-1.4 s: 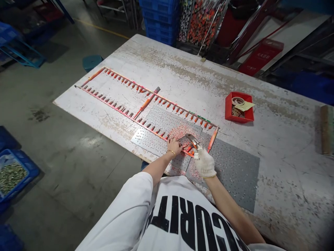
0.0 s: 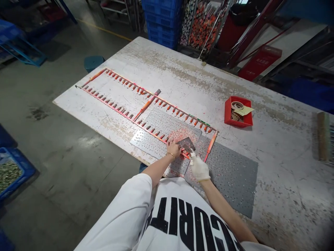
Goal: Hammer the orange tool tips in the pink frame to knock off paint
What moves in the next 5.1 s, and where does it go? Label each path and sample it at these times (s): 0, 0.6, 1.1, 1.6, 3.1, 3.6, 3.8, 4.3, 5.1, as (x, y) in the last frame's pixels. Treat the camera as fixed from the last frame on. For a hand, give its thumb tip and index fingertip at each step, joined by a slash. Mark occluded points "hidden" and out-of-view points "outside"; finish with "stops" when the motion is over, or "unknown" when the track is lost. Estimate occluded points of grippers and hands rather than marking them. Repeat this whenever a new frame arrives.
claw hammer with orange handle: (190, 151) (190, 152) (193, 149) (197, 145) (188, 152) (189, 152) (192, 148) (191, 150) (190, 151)

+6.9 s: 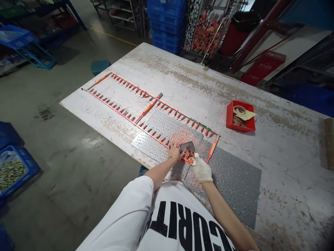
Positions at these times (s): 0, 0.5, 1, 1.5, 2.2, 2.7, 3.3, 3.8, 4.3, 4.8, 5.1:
claw hammer with orange handle: (192, 154) (195, 151) (197, 149) (199, 149) (193, 155) (194, 154) (199, 148) (198, 149) (195, 149) (191, 155) (196, 155)

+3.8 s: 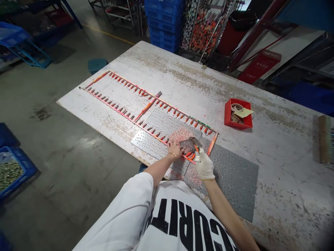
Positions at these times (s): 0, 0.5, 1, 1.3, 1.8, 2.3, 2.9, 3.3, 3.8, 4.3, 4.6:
claw hammer with orange handle: (196, 146) (194, 146) (189, 152) (195, 152) (194, 155) (194, 154) (192, 154) (190, 154) (195, 155) (194, 157) (202, 159)
left hand: (184, 149)/(181, 150) (184, 149)/(181, 150) (184, 150)/(180, 151) (184, 151)/(180, 151) (183, 150)/(181, 150) (183, 150)/(181, 150) (185, 151)/(180, 151) (184, 150)/(180, 150) (183, 150)/(179, 151) (182, 151)/(179, 151) (181, 155)/(178, 152)
right hand: (191, 160)/(194, 156) (191, 157)/(195, 153) (190, 160)/(194, 156) (192, 161)/(196, 157) (192, 163)/(196, 160) (192, 160)/(195, 157) (190, 159)/(193, 155) (190, 160)/(194, 156) (193, 162)/(197, 159) (192, 162)/(195, 160) (198, 164)/(201, 162)

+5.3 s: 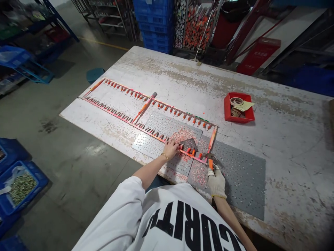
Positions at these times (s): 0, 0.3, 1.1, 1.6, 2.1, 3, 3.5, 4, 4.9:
claw hammer with orange handle: (211, 163) (209, 163) (197, 158) (197, 148) (198, 147) (199, 145) (197, 146) stops
left hand: (179, 151)/(178, 148) (176, 149)/(175, 147) (185, 148)/(183, 150) stops
right hand: (208, 168)/(212, 166) (206, 168)/(210, 166) (196, 166)/(199, 163) (197, 156)/(199, 151) (195, 160)/(198, 154) stops

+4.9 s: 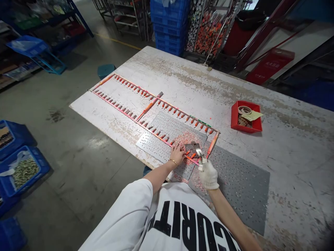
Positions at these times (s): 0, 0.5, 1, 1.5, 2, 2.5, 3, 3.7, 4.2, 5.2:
left hand: (186, 155)/(185, 154) (187, 156)/(186, 155) (187, 156)/(186, 155) (187, 156)/(186, 155) (187, 156)/(186, 155) (185, 156)/(185, 156) (187, 154)/(184, 148) stops
right hand: (195, 165)/(198, 160) (196, 164)/(199, 157) (195, 164)/(199, 159) (195, 169)/(199, 164) (194, 167)/(198, 161) (203, 162)/(203, 154) (201, 162)/(200, 154) (201, 163)/(201, 154) (200, 162)/(201, 155) (196, 164)/(199, 158)

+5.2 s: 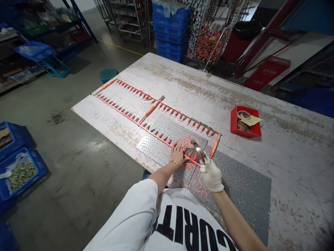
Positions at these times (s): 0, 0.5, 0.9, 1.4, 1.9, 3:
claw hammer with orange handle: (200, 151) (200, 154) (202, 153) (202, 153) hidden (217, 179)
left hand: (189, 158)/(183, 150) (189, 158)/(183, 151) (189, 158)/(183, 151) (189, 158)/(183, 151) (188, 158)/(183, 151) (168, 157)/(171, 155)

